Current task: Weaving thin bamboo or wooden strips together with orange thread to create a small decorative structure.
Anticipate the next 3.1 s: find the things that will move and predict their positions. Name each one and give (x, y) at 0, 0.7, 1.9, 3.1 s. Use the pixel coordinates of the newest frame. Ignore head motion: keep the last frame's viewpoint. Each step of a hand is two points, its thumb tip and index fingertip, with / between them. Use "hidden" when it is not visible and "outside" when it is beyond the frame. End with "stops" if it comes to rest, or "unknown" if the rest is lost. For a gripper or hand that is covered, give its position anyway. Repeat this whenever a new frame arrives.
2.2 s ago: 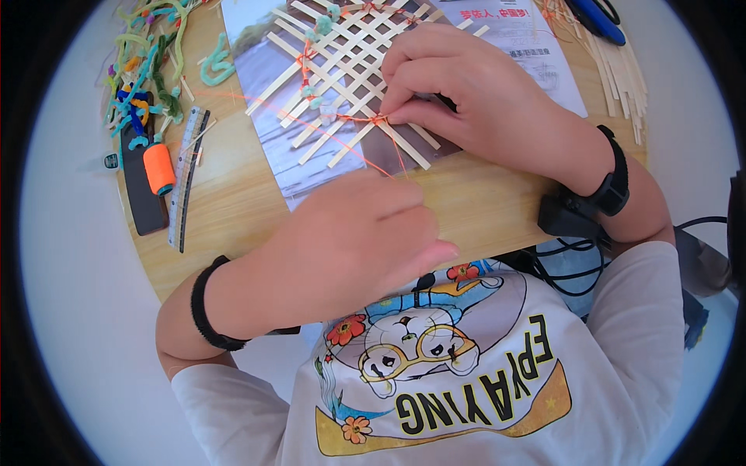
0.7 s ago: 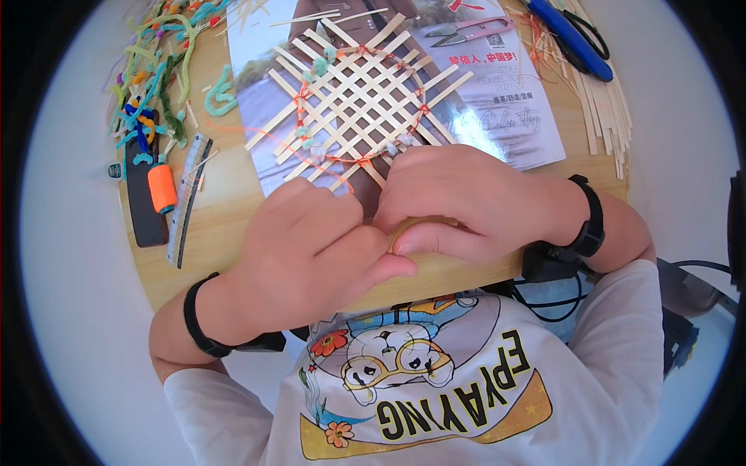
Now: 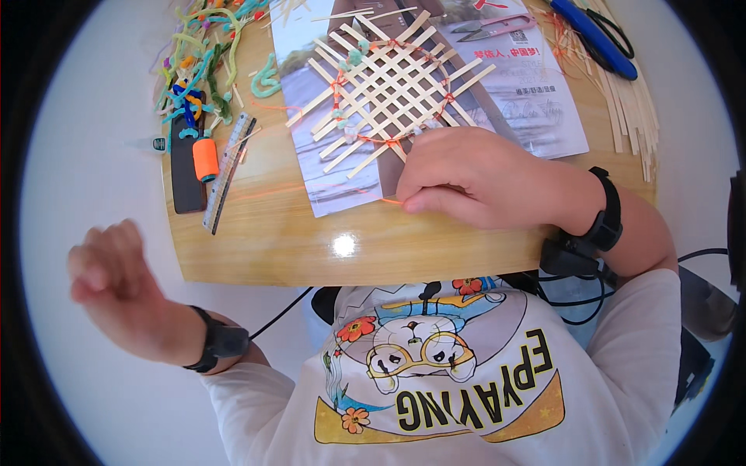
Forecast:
length of orange thread: (390, 200) (390, 203) (368, 201) (389, 77)
left hand: (75, 290)/(110, 282) (377, 247)/(387, 193) (248, 204)/(241, 203) (355, 99)/(355, 88)
right hand: (414, 211)/(417, 201) (417, 202)/(417, 192) (425, 202)/(420, 188) (492, 41)/(449, 16)

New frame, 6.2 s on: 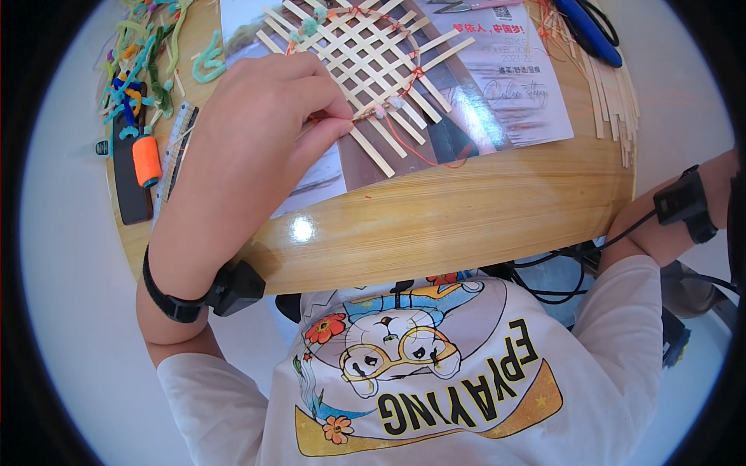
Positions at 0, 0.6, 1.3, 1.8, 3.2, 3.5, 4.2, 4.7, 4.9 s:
woven bamboo lattice: (359, 61) (332, 54) stops
length of orange thread: hidden (510, 104) (439, 131) (424, 166) (403, 158) (403, 166) (405, 173) (409, 177) (407, 179)
left hand: (332, 125)/(329, 112) (312, 119)/(303, 110) (403, 184)/(415, 91) (380, 169)/(394, 147) (371, 169)/(363, 152) (372, 170)/(371, 158) (375, 169)/(380, 161) (377, 177)/(380, 167) (371, 169)/(378, 157)

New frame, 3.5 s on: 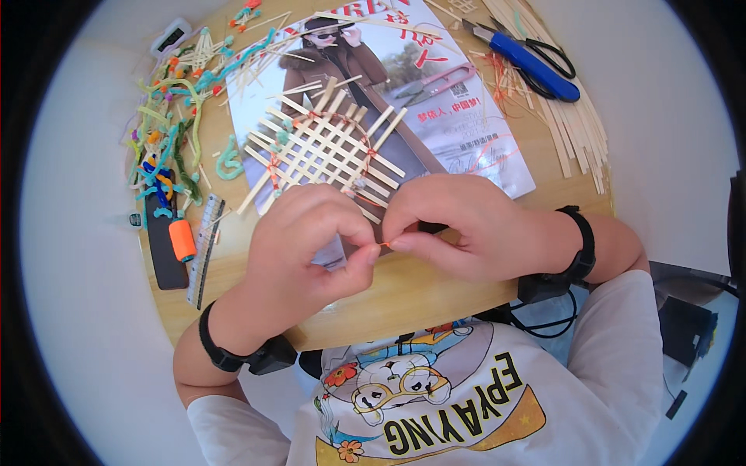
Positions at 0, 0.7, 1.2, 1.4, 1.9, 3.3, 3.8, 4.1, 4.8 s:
woven bamboo lattice: (323, 155) (323, 155) (323, 155) (323, 155) (326, 152) (356, 128) (332, 134) (323, 121) (322, 55)
length of orange thread: (385, 245) (386, 250) (389, 253) (387, 255) (386, 200) (368, 193) (352, 220) (318, 193) (280, 76)
left hand: (364, 249)/(360, 242) (367, 248)/(365, 244) (368, 254)/(365, 249) (363, 248)/(363, 242) (325, 199)/(317, 177) (333, 201)/(324, 164) (293, 177)/(289, 147) (259, 145)/(253, 122) (246, 38)/(244, 42)
right hand: (402, 247)/(398, 235) (401, 250)/(392, 235) (404, 259)/(402, 248) (409, 261)/(403, 250) (415, 209)/(414, 199) (380, 206)/(369, 201) (399, 281)/(398, 279) (381, 277)/(380, 275) outside

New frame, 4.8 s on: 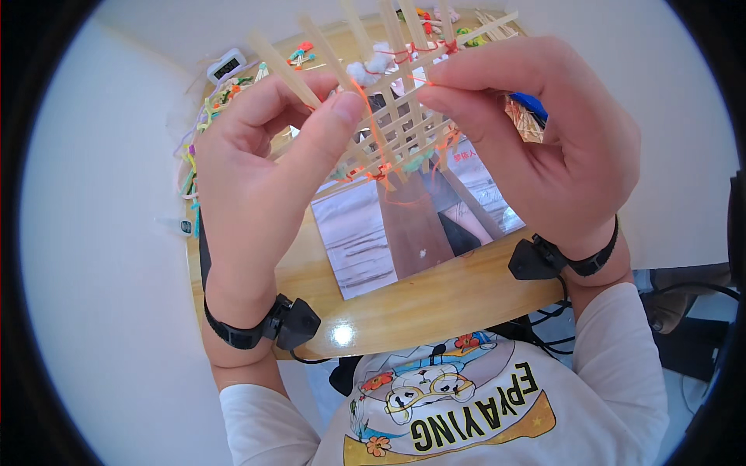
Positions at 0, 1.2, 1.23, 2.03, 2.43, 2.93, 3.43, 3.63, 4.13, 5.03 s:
woven bamboo lattice: (390, 114) (390, 115) (390, 114) (407, 127) (397, 142) (365, 114) (323, 150) (374, 179) (395, 204) (399, 213)
length of orange thread: (382, 134) (404, 186) (404, 186) (410, 187) (408, 195) (396, 192) (340, 204) (365, 215) (386, 233) (389, 235)
pink thread snips: (466, 133) (466, 133) (466, 133) (466, 133) (466, 133) (466, 133) (466, 133) (461, 134) (493, 114) (396, 205)
left hand: (352, 101)/(339, 99) (355, 134)/(336, 120) (355, 134)/(334, 119) (380, 125)/(363, 102) (375, 128)/(356, 115) (328, 110)/(319, 113) (261, 139)/(276, 139) (301, 164)/(310, 168) (353, 190)/(357, 203) (360, 202)/(364, 201)
right hand: (443, 90)/(437, 67) (440, 132)/(445, 119) (443, 134)/(447, 119) (437, 108)/(431, 103) (422, 121)/(415, 112) (430, 107)/(429, 50) (498, 103)/(491, 83) (477, 139)/(461, 123) (488, 103)/(471, 86) (442, 188)/(416, 176)

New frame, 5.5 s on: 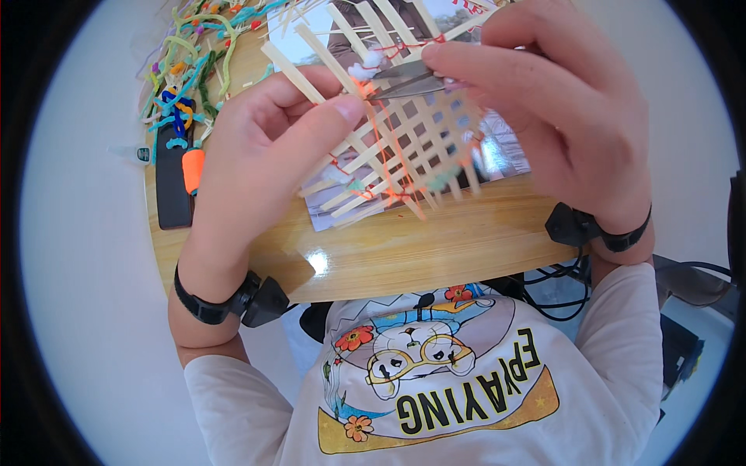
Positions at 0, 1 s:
pink thread snips: (425, 78) (424, 96)

